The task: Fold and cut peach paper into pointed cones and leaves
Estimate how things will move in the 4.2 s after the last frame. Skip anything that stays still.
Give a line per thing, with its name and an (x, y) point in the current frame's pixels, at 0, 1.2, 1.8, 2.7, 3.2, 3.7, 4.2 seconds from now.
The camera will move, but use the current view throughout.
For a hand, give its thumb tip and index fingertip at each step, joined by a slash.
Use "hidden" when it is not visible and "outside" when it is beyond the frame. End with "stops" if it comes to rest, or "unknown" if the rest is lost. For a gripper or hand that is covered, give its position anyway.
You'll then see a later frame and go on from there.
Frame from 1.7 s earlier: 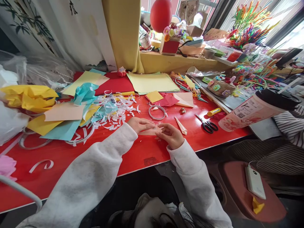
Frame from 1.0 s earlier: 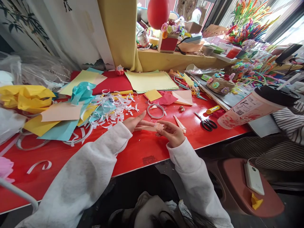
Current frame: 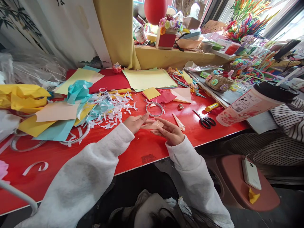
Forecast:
peach paper cone: (153, 126) (158, 128) (153, 129) (153, 126) (147, 127) (153, 128) (154, 129)
left hand: (150, 112)/(154, 122) (159, 128)/(159, 122) (153, 125)/(152, 124) (151, 125)/(151, 123) (147, 119)/(145, 112) (153, 124)/(153, 121) (154, 127)/(155, 122)
right hand: (160, 129)/(156, 118) (161, 123)/(160, 121) (158, 126)/(155, 121) (159, 126)/(154, 120) (152, 133)/(147, 130) (157, 127)/(153, 127) (157, 127)/(152, 126)

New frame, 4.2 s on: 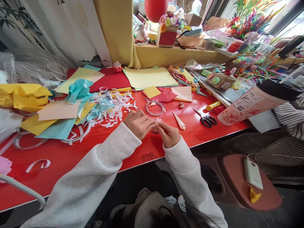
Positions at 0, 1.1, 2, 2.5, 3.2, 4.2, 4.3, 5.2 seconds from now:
right hand: (157, 126)/(152, 125) (156, 127)/(152, 131) (157, 127)/(154, 130) (157, 127)/(153, 127) (158, 128)/(151, 128) (159, 128)/(155, 130) (159, 128)/(155, 130) (158, 128)/(154, 122)

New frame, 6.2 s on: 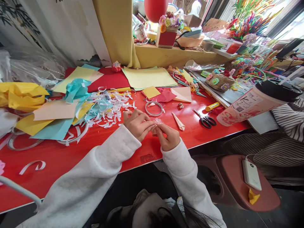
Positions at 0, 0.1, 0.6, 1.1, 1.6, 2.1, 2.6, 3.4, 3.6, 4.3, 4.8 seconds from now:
peach paper cone: (154, 130) (154, 130) (154, 130) (155, 128) (153, 126) (147, 131) (150, 130) (152, 122) (152, 122) (151, 127) (149, 123)
left hand: (154, 125)/(156, 123) (154, 125)/(157, 123) (154, 124)/(156, 123) (150, 125)/(156, 123) (148, 119)/(151, 113) (147, 120)/(147, 115) (147, 121)/(151, 120) (151, 126)/(155, 124) (151, 126)/(154, 125) (150, 125)/(152, 124) (133, 108)/(132, 110)
right hand: (158, 129)/(152, 128) (158, 129)/(152, 128) (157, 129)/(151, 128) (159, 126)/(153, 127) (157, 126)/(153, 130) (151, 133)/(147, 135) (154, 129)/(149, 132) (153, 130)/(148, 128) (153, 130)/(148, 129) (153, 129)/(150, 130) (154, 128)/(151, 130)

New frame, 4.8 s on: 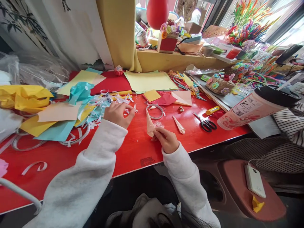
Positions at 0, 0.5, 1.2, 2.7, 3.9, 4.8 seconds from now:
peach paper cone: (150, 126) (150, 129) (164, 135) (190, 124) stops
left hand: (135, 111)/(133, 112) (147, 121)/(145, 120) (159, 124)/(157, 117) (181, 125)/(177, 122) (176, 120)/(171, 122) (175, 117)/(170, 121)
right hand: (155, 131)/(152, 133) (155, 133)/(152, 133) (167, 147)/(169, 131) (189, 125)/(191, 123) (186, 100)/(183, 101) (190, 92)/(188, 92)

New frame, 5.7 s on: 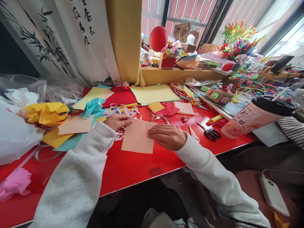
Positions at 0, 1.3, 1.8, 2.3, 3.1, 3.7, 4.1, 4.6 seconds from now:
peach paper square: (139, 136) (139, 153) (133, 158) (135, 163) (145, 161) (145, 165) (146, 166) (147, 166)
left hand: (134, 121)/(135, 120) (139, 133)/(136, 135) (140, 137)/(135, 138) (140, 140)/(136, 141) (138, 141)/(137, 143) (138, 146)/(134, 146) (137, 147)/(134, 147) (138, 149)/(135, 149)
right hand: (157, 139)/(149, 140) (137, 139)/(141, 141) (137, 140)/(140, 144) (137, 144)/(142, 145) (139, 144)/(140, 143) (139, 145)/(138, 145) (138, 147)/(138, 147) (138, 147)/(139, 148)

